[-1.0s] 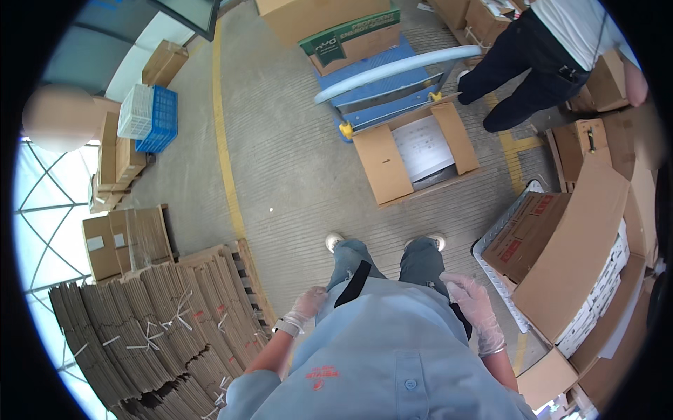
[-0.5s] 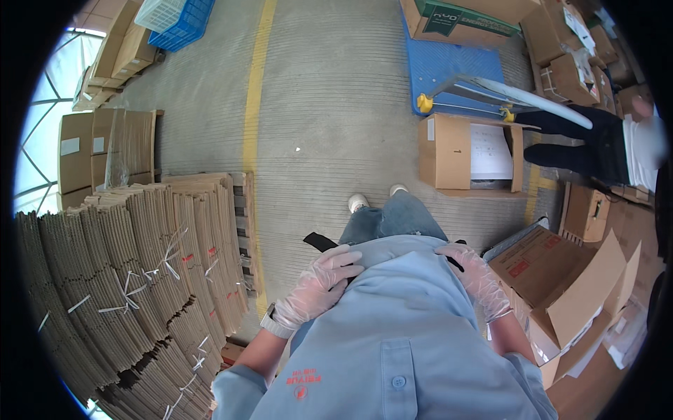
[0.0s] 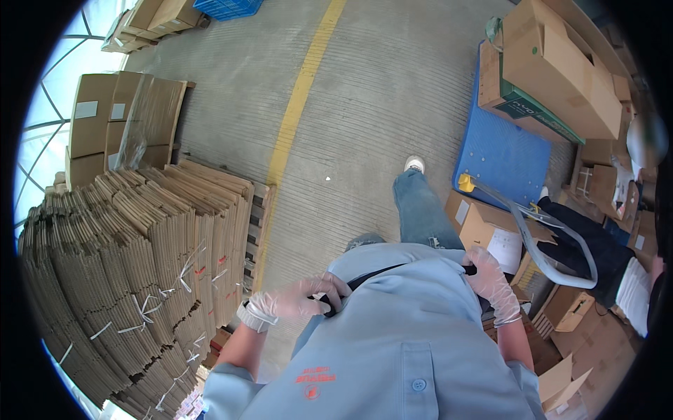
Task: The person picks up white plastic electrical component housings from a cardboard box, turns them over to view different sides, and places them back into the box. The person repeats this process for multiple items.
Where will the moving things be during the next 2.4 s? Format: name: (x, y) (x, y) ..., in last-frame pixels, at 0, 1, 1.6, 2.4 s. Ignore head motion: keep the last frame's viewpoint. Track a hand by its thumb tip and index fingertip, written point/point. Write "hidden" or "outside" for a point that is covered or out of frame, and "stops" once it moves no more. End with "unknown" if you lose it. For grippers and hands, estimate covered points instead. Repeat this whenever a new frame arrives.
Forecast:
left hand: (328, 319)/(341, 310) (294, 14)/(298, 17) outside unknown
right hand: (457, 277)/(466, 268) outside outside unknown

